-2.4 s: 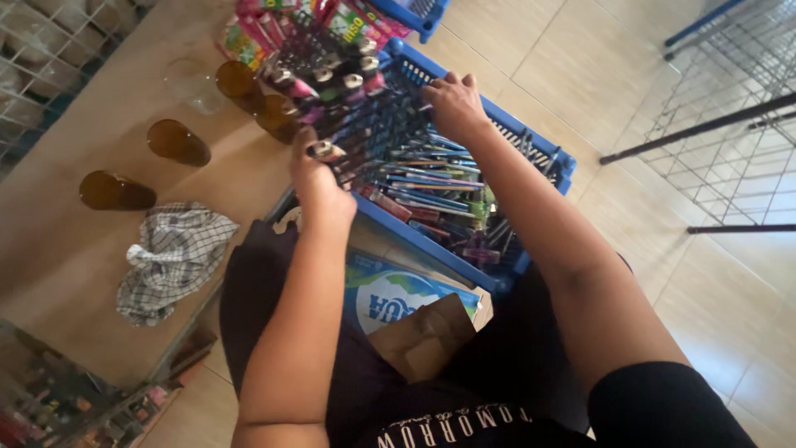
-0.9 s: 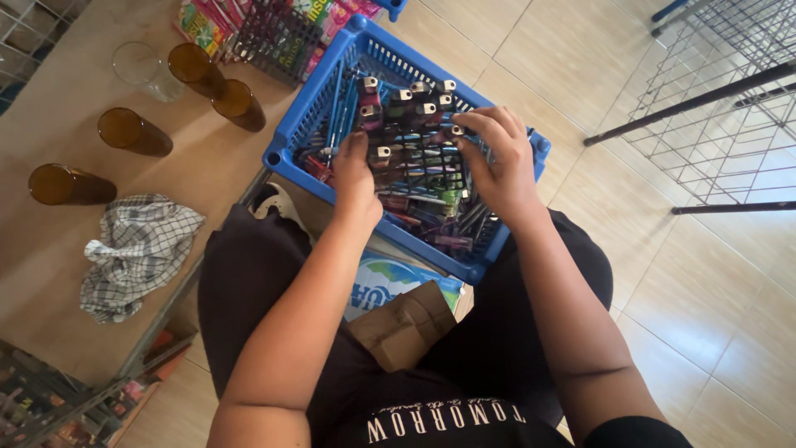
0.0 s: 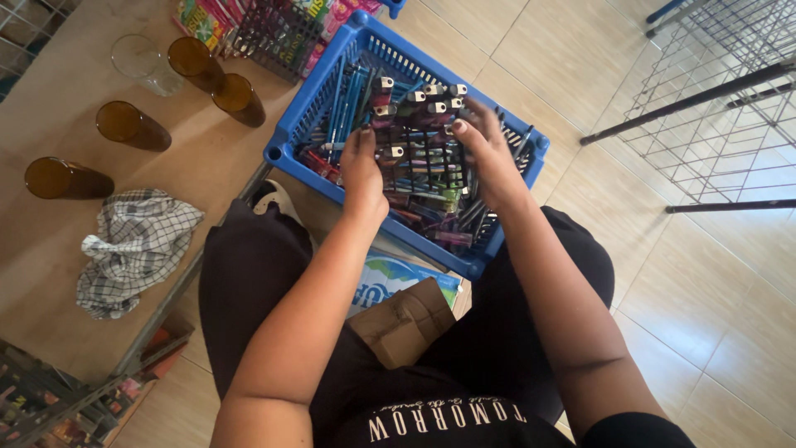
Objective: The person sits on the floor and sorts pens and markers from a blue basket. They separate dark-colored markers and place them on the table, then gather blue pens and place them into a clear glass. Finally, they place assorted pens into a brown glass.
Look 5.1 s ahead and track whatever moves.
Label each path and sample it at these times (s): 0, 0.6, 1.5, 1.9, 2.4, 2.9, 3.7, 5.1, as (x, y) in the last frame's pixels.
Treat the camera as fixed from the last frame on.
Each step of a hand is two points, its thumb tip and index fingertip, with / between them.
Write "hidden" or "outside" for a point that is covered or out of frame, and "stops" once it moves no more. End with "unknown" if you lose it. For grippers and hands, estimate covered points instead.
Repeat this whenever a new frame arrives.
black grid rack of lighters: (419, 147) (420, 147) (389, 119) (399, 127) (402, 129) (403, 129) (412, 137) (419, 145)
green lighter: hidden hidden hidden hidden (458, 179) (496, 99) (451, 138) (445, 136)
pink lighter: (384, 90) (385, 93) (335, 76) (350, 78) (355, 79) (359, 79) (373, 88) (382, 93)
left hand: (367, 131)/(379, 125) (368, 133)/(379, 128) (340, 121)/(348, 118) (347, 124)/(360, 121) (351, 123)/(363, 121) (353, 125)/(367, 125) (364, 128)/(377, 126) (365, 132)/(376, 128)
right hand: (459, 126)/(467, 99) (453, 123)/(454, 104) (460, 167)/(473, 167) (455, 185)/(474, 179) (446, 184)/(473, 176) (512, 109)/(524, 93) (463, 151)/(468, 136) (456, 137)/(457, 110)

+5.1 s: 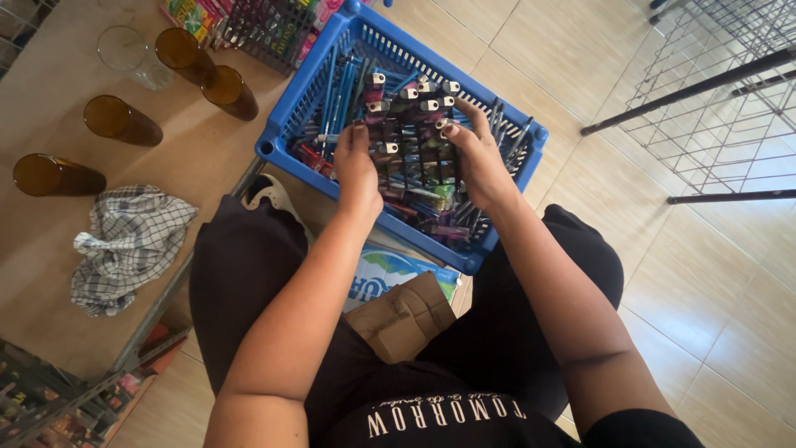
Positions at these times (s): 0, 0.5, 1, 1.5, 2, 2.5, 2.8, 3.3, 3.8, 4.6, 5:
black grid rack of lighters: (414, 139) (415, 142) (419, 144) (416, 143) (397, 119) (386, 112) (387, 116) (400, 123) stops
green lighter: (440, 129) (439, 132) (433, 128) (426, 123) (419, 119) (409, 107) (411, 112) (423, 122) hidden hidden hidden
green lighter: hidden hidden hidden hidden (442, 189) (445, 181) (461, 167) (482, 120) (445, 136) (443, 141) (482, 151)
pink lighter: (376, 86) (380, 88) (385, 87) (378, 87) (346, 68) (331, 63) (333, 67) (355, 71) (366, 76) (365, 76) (358, 78)
left hand: (359, 126)/(371, 121) (361, 129)/(373, 127) (363, 127)/(374, 124) (360, 126)/(372, 121) (341, 112)/(352, 110) (330, 111)/(341, 105) (329, 112)/(342, 106) (347, 117)/(359, 118) stops
right hand: (452, 131)/(453, 102) (442, 128)/(451, 100) (438, 137)/(454, 102) (445, 136)/(454, 102) (470, 117)/(456, 99) (439, 189)/(444, 176) (478, 173)/(467, 156) (473, 134)/(477, 116) (449, 149)/(455, 121) (447, 145)/(456, 132) (491, 116)/(490, 115)

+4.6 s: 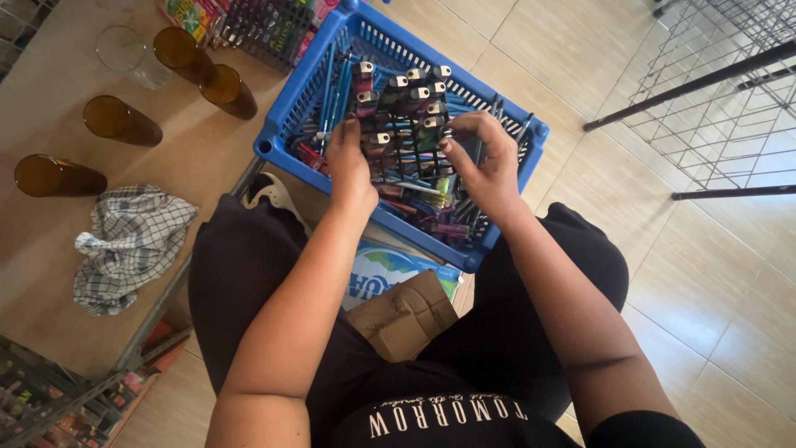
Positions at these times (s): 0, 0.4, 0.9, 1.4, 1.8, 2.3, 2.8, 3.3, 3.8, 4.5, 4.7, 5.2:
black grid rack of lighters: (403, 127) (399, 126) (336, 87) (333, 87) (357, 100) (390, 118) (394, 122) (394, 122) (395, 122) (397, 127) stops
green lighter: (440, 139) (481, 149) (457, 152) (460, 152) (451, 161) (487, 116) (460, 125) (468, 114) (450, 131) (432, 136) stops
pink lighter: (363, 76) (356, 78) (263, 52) (265, 55) (292, 60) (335, 73) (343, 77) (343, 77) (345, 75) (354, 80) stops
left hand: (353, 120)/(366, 119) (350, 121)/(362, 120) (277, 105)/(287, 103) (279, 105)/(296, 111) (300, 109)/(310, 104) (335, 122)/(346, 117) (339, 125)/(351, 118) stops
right hand: (445, 143)/(454, 130) (489, 114)/(488, 113) (450, 158)/(455, 152) (456, 158)/(457, 152) (441, 180)/(455, 160) (500, 103)/(496, 82) (471, 126)/(479, 95) (471, 139)/(475, 106) (466, 137)/(467, 116) (451, 129)/(448, 112) (447, 129)/(453, 100) (450, 128)/(443, 106)

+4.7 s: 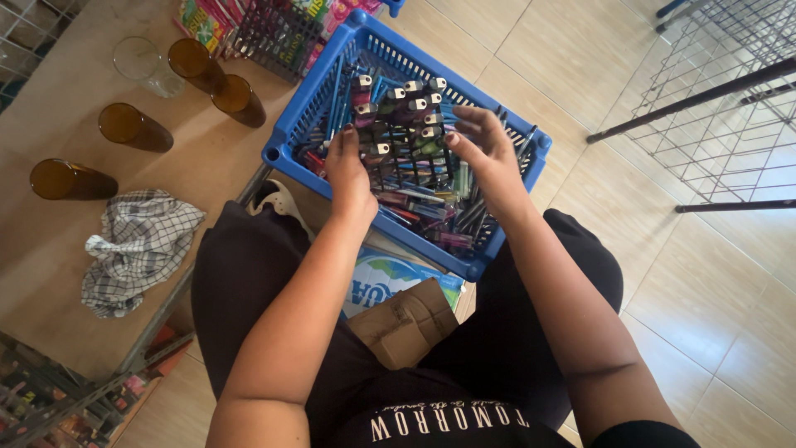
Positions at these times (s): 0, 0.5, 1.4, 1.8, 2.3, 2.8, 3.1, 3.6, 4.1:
black grid rack of lighters: (404, 137) (403, 137) (400, 138) (401, 138) (406, 142) (405, 143) (403, 146) (398, 146) (375, 125)
pink lighter: (362, 90) (362, 90) (359, 88) (361, 89) (369, 92) (365, 95) (358, 98) (351, 101) (316, 82)
left hand: (350, 133)/(362, 126) (349, 130)/(361, 127) (349, 132)/(362, 128) (350, 132)/(364, 128) (355, 133)/(367, 129) (355, 134)/(367, 129) (352, 137)/(365, 134) (347, 139)/(359, 134) (321, 127)/(332, 126)
right hand: (450, 138)/(456, 111) (453, 137)/(447, 117) (450, 145)/(445, 142) (448, 151)/(444, 146) (442, 154)/(449, 143) (444, 144)/(442, 119) (438, 144)/(439, 117) (432, 140)/(434, 115) (477, 100)/(471, 87)

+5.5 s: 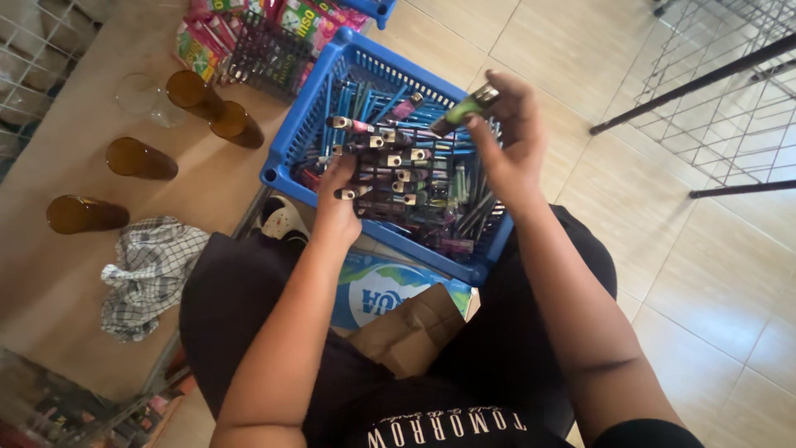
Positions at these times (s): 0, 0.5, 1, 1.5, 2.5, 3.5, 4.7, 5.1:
black grid rack of lighters: (392, 177) (402, 178) (404, 177) (405, 177) (404, 172) (385, 158) stops
lime green lighter: (464, 111) (442, 133) (428, 133) (428, 129) (421, 124) hidden hidden hidden
purple lighter: (391, 162) (383, 204) (384, 205) (387, 202) (388, 196) (381, 208) (416, 174) (417, 173)
pink lighter: (352, 124) (360, 129) (365, 129) (366, 128) (360, 126) (331, 124) (295, 167) (295, 167)
left hand: (350, 156)/(361, 147) (356, 158)/(369, 153) (359, 161)/(373, 156) (359, 160)/(373, 157) (354, 159)/(367, 158) (339, 157)/(350, 156) (337, 155)/(351, 154) (334, 153)/(345, 151)
right hand: (468, 117)/(492, 74) (443, 139)/(438, 110) (439, 122)/(433, 118) (443, 114)/(423, 123) (436, 113)/(426, 105) (392, 215)/(383, 195) (424, 185)/(414, 163) (426, 178)/(426, 159)

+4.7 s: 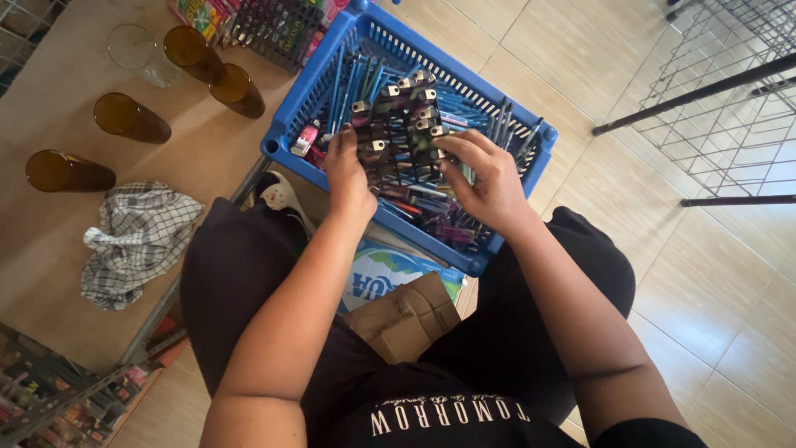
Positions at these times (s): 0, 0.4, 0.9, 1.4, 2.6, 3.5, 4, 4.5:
black grid rack of lighters: (399, 134) (396, 131) (400, 133) (400, 132) (412, 151) (412, 157) (416, 156) (385, 124)
purple lighter: (435, 152) (436, 152) (442, 142) (440, 135) (466, 115) (470, 118) (458, 113) hidden
left hand: (348, 129)/(361, 129) (345, 127)/(356, 125) (349, 130)/(362, 128) (346, 127)/(360, 129) (364, 137)/(375, 134) (365, 137)/(377, 132) (369, 134)/(380, 131) (330, 122)/(343, 118)
right hand: (442, 165)/(434, 140) (444, 157)/(446, 137) (462, 129)/(458, 135) (449, 136)/(452, 126) (483, 125)/(490, 105) (490, 101)/(477, 90) (468, 107)/(455, 104) (477, 86)/(439, 78)

